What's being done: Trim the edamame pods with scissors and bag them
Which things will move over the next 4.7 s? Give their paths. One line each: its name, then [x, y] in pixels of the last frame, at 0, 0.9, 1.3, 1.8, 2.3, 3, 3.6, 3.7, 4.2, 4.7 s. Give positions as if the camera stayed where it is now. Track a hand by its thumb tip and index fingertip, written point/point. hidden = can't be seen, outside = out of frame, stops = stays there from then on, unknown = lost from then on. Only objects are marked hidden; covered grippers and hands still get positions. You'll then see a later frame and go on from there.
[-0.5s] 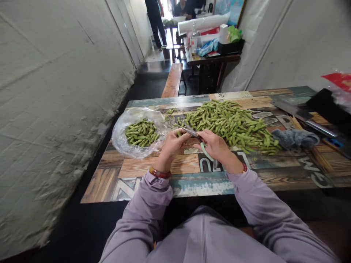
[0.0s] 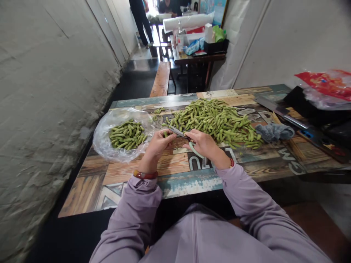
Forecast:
scissors with pale green handles: [185, 137] [187, 136] [187, 137] [186, 137] [195, 133] [194, 130] [194, 130] [194, 130] [192, 133] [189, 135]
small handful of green edamame pods: [167, 134] [163, 135] [164, 134] [162, 133] [152, 139] hidden hidden hidden hidden hidden
green edamame pod: hidden hidden hidden hidden hidden hidden [180, 134] [176, 133] [181, 136] [180, 142]
left hand: [179, 136]/[177, 137] [177, 132]/[171, 132] [177, 132]/[173, 133] [174, 129]/[171, 133] [154, 127]/[150, 127] [161, 125]/[163, 126] [178, 133]/[181, 135] [176, 132]/[177, 132] [180, 137]/[180, 133] [185, 139]/[185, 151]
right hand: [184, 146]/[184, 137] [182, 146]/[184, 134] [183, 145]/[184, 137] [184, 145]/[184, 138] [187, 133]/[189, 129] [188, 133]/[189, 128] [187, 133]/[189, 127] [188, 132]/[189, 127] [185, 137]/[185, 131] [185, 142]/[182, 137]

